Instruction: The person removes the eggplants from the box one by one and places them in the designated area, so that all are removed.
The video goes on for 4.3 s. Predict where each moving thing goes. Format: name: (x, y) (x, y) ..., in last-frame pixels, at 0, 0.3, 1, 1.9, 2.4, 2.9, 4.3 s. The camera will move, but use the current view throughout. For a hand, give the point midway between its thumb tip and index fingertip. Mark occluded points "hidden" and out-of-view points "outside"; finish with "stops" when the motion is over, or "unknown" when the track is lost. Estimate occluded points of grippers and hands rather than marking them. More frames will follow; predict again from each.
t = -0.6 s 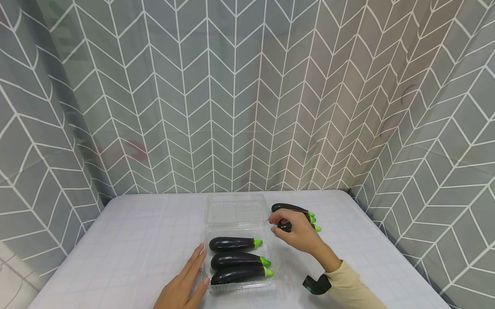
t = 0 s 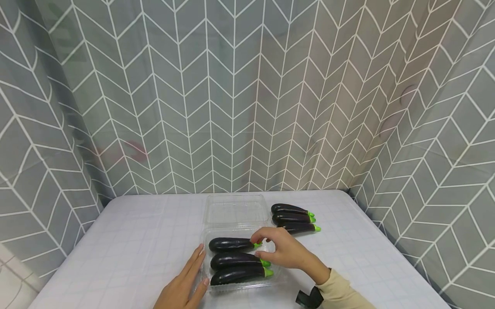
dark purple eggplant: (237, 260) (237, 260) (237, 260) (238, 261) (238, 258) (239, 255) (248, 244)
right hand: (252, 252) (249, 260) (244, 266) (245, 263) (246, 258) (248, 255) (258, 243)

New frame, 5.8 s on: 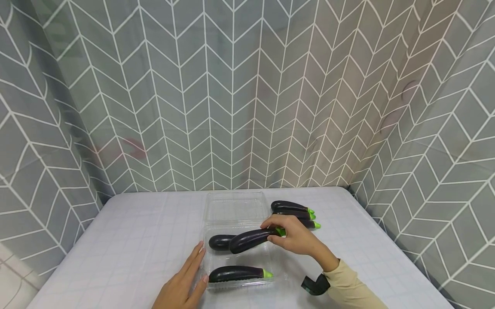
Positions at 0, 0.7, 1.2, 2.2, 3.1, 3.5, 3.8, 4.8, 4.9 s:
dark purple eggplant: (254, 239) (259, 235) (263, 233) (266, 229) (271, 226) (273, 224) (275, 222) (279, 218) (279, 218)
right hand: (263, 236) (268, 232) (271, 229) (275, 226) (280, 222) (282, 221) (284, 219) (288, 216) (288, 216)

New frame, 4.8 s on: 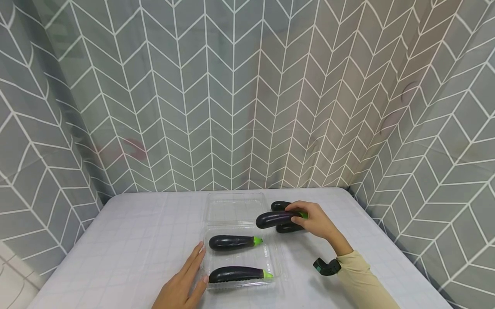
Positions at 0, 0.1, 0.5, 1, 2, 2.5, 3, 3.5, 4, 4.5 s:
dark purple eggplant: (279, 219) (279, 218) (281, 217) (285, 215) (295, 213) (299, 214) (301, 222) (302, 230) (301, 237) (302, 237)
right hand: (288, 217) (288, 217) (290, 215) (294, 214) (303, 212) (308, 214) (310, 221) (311, 230) (310, 237) (309, 238)

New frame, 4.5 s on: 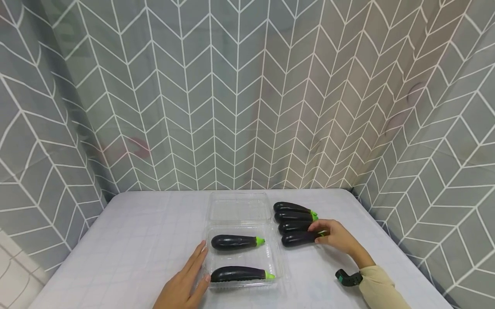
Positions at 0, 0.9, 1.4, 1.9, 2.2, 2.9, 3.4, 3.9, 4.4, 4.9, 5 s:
dark purple eggplant: (241, 274) (241, 274) (241, 274) (241, 274) (241, 274) (242, 274) (242, 273) (240, 265) (243, 260) (248, 256) (250, 254)
right hand: (312, 239) (295, 223) (266, 236) (246, 264) (242, 273) (243, 274) (241, 276) (241, 268) (245, 262) (250, 257) (252, 255)

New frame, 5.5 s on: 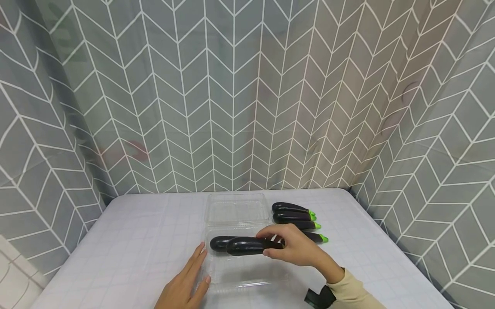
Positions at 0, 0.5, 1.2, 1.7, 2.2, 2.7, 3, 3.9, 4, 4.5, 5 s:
dark purple eggplant: (256, 246) (263, 243) (273, 243) (281, 245) (291, 244) (300, 245) (304, 246) (309, 252) stops
right hand: (258, 249) (264, 246) (274, 246) (282, 248) (292, 247) (303, 248) (307, 250) (313, 255) stops

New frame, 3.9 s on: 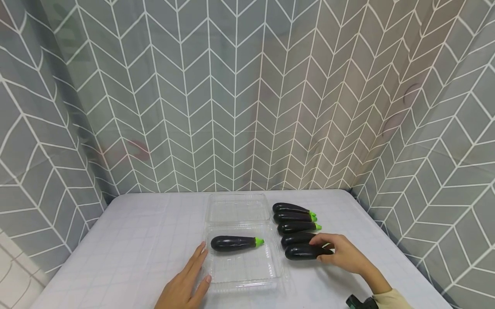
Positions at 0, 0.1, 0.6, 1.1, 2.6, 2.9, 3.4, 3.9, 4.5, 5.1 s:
right hand: (314, 255) (314, 256) (312, 256) (311, 254) (254, 243) (249, 247) (243, 249) stops

